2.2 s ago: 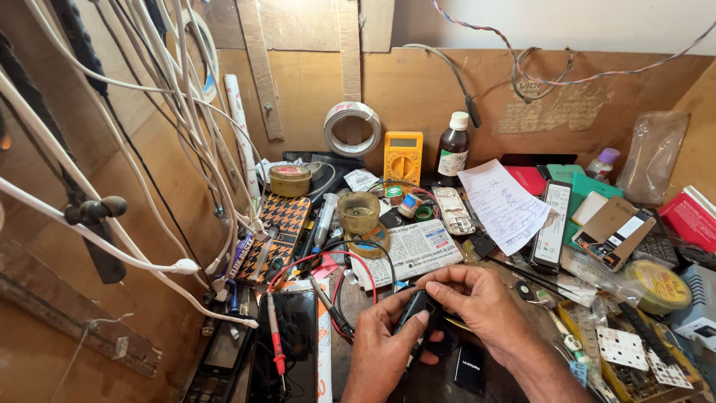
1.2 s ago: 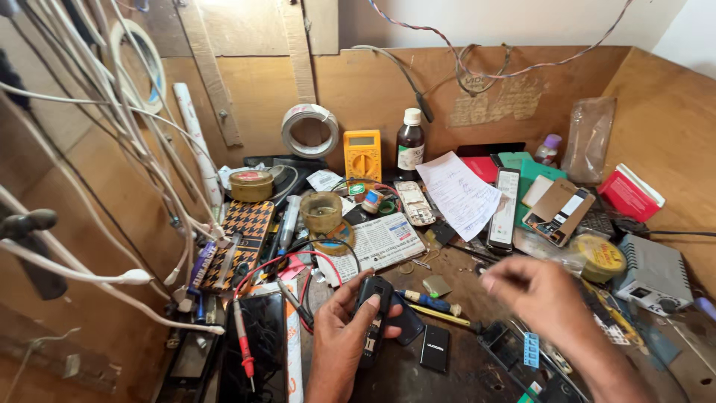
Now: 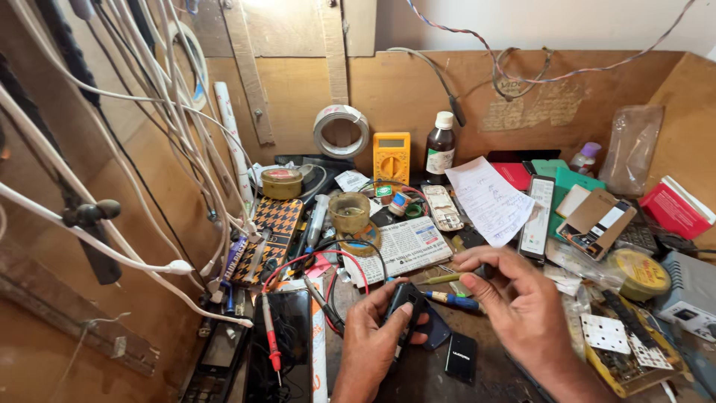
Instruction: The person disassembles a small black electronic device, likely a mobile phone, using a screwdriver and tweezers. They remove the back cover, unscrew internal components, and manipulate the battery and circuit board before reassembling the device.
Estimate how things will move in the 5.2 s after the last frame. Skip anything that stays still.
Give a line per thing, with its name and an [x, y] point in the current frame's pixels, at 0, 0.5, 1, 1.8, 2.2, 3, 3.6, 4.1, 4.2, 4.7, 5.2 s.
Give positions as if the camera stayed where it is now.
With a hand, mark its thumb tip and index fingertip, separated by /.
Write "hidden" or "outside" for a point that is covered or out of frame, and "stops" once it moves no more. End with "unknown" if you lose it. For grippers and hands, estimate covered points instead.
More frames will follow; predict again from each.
yellow screwdriver with black cap: [456, 275] [431, 286] [429, 286] [425, 272] [404, 281] [397, 284] [402, 280] [410, 281] [409, 282] [412, 283] [472, 250]
left hand: [409, 305]/[411, 284] [409, 305]/[409, 281] [408, 307]/[410, 283] [407, 307]/[413, 282] [407, 305]/[413, 281] [406, 305]/[411, 281] [406, 306]/[409, 281] [408, 305]/[411, 279] [407, 306]/[411, 281] [408, 307]/[413, 283] [399, 301]/[393, 275]
right hand: [466, 277]/[463, 265] [448, 291]/[451, 273] [441, 287]/[448, 272] [415, 276]/[435, 264] [419, 275]/[438, 262] [413, 276]/[425, 263] [415, 282]/[419, 264] [412, 275]/[421, 267] [416, 286]/[427, 274] [407, 284]/[415, 273] [453, 249]/[460, 250]

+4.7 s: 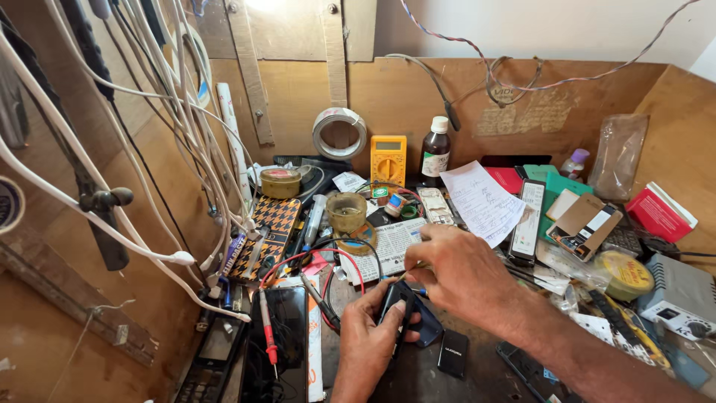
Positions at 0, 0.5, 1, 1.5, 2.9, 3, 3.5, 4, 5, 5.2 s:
black mobile phone: [396, 317] [390, 312] [392, 314] [393, 317] [393, 315] [391, 310] [391, 275] stops
yellow screwdriver with black cap: [412, 270] [463, 244] [520, 231] [533, 262] [517, 263] [509, 263] [476, 260] [492, 248] [469, 246] [469, 244]
folded newspaper: [387, 249] [387, 249] [387, 249] [387, 249] [387, 249] [387, 249] [401, 241] [379, 244] [376, 238] [376, 238]
left hand: [405, 303]/[410, 280] [396, 297]/[390, 272] [396, 288]/[393, 278] [395, 292]/[390, 265] [398, 287]/[390, 263] [398, 281]/[390, 258] [395, 256]/[386, 235] stops
right hand: [405, 279]/[412, 268] [449, 246]/[456, 248] [509, 237]/[510, 248] [517, 272]/[509, 268] [517, 275]/[504, 261] [512, 274]/[498, 261] [472, 268]/[449, 249] [478, 254]/[472, 252] [454, 248]/[465, 249] [457, 245]/[469, 250]

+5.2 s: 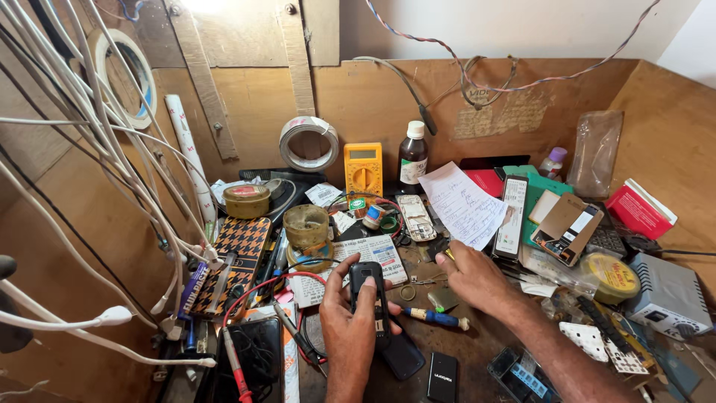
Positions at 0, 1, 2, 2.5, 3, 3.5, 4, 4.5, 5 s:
yellow screwdriver with black cap: [451, 255] [526, 264] [530, 276] [510, 277] [501, 257] [494, 262] [506, 259] [526, 258] [512, 261]
long narrow white box: [510, 216] [510, 216] [510, 216] [510, 216] [508, 201] stops
clear plastic ruler: hidden hidden [535, 347] [535, 347] [512, 329] [497, 314] stops
right hand: [438, 258]/[452, 262] [510, 269]/[513, 268] [528, 287]/[516, 283] [509, 287]/[497, 261] [498, 272]/[480, 260] [486, 270]/[468, 260] [501, 268]/[491, 259] [520, 266]/[516, 253] [498, 276]/[506, 269]

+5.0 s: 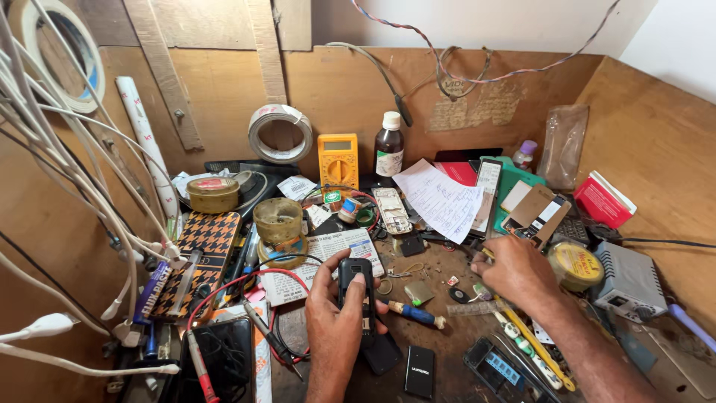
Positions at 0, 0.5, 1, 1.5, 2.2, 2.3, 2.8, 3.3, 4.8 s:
black mobile phone: [357, 300] [354, 301] [356, 301] [355, 300] [358, 302] [357, 300] [358, 300] [364, 305] [402, 310]
yellow screwdriver with black cap: [488, 254] [476, 258] [461, 263] [463, 248] [470, 236] [464, 239] [480, 226] [467, 240] [404, 258]
black tweezers: [459, 251] [459, 251] [459, 251] [459, 251] [459, 251] [459, 251] [459, 251] [440, 227] hidden
left hand: [359, 278]/[348, 252] [357, 276]/[346, 251] [358, 277]/[347, 250] [357, 276]/[347, 250] [360, 278]/[349, 248] [360, 276]/[351, 250] [360, 277]/[350, 248] [363, 278]/[357, 259] [384, 294]/[386, 273]
right hand: [474, 270]/[481, 263] [477, 271]/[484, 268] [461, 273]/[450, 256] [475, 265]/[454, 238] [466, 248]/[453, 240] [466, 252]/[455, 239] [469, 238]/[463, 233] [448, 258]/[455, 250] [380, 272]/[382, 272]

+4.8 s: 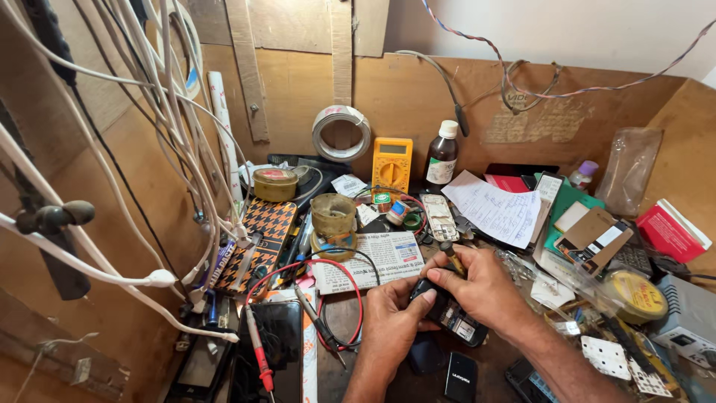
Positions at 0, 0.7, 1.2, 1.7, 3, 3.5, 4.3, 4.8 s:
yellow screwdriver with black cap: [455, 263] [459, 264] [483, 240] [476, 263] [458, 275] [454, 270] [450, 264] [451, 262]
right hand: [430, 273]/[431, 273] [429, 276]/[425, 274] [471, 246]/[456, 243] [461, 271]/[482, 232] [441, 279]/[459, 262] [437, 278]/[448, 262] [434, 274]/[448, 255] [432, 272]/[443, 252]

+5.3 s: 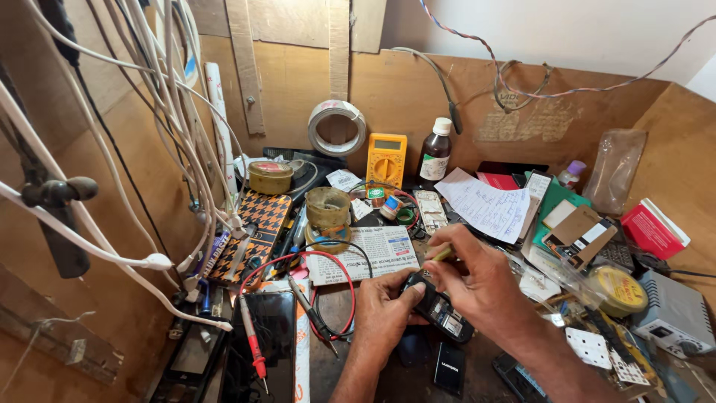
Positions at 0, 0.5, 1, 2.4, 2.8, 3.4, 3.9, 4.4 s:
black mobile phone: [439, 308] [439, 307] [438, 309] [436, 304] [437, 304] [436, 300] [393, 295] [391, 301]
yellow screwdriver with black cap: [443, 254] [441, 251] [441, 256] [423, 260] [427, 262] [462, 254] [474, 284] [480, 289]
left hand: [421, 287]/[426, 275] [421, 287]/[424, 272] [421, 288]/[426, 273] [417, 285]/[420, 268] [417, 283]/[423, 273] [413, 281]/[414, 264] [388, 263]/[394, 259] [382, 262]/[391, 251]
right hand: [428, 265]/[436, 246] [423, 261]/[440, 242] [424, 262]/[438, 245] [419, 265]/[435, 253] [425, 267]/[438, 257] [452, 256]/[454, 248] [485, 287]/[485, 279] [429, 386]/[437, 351]

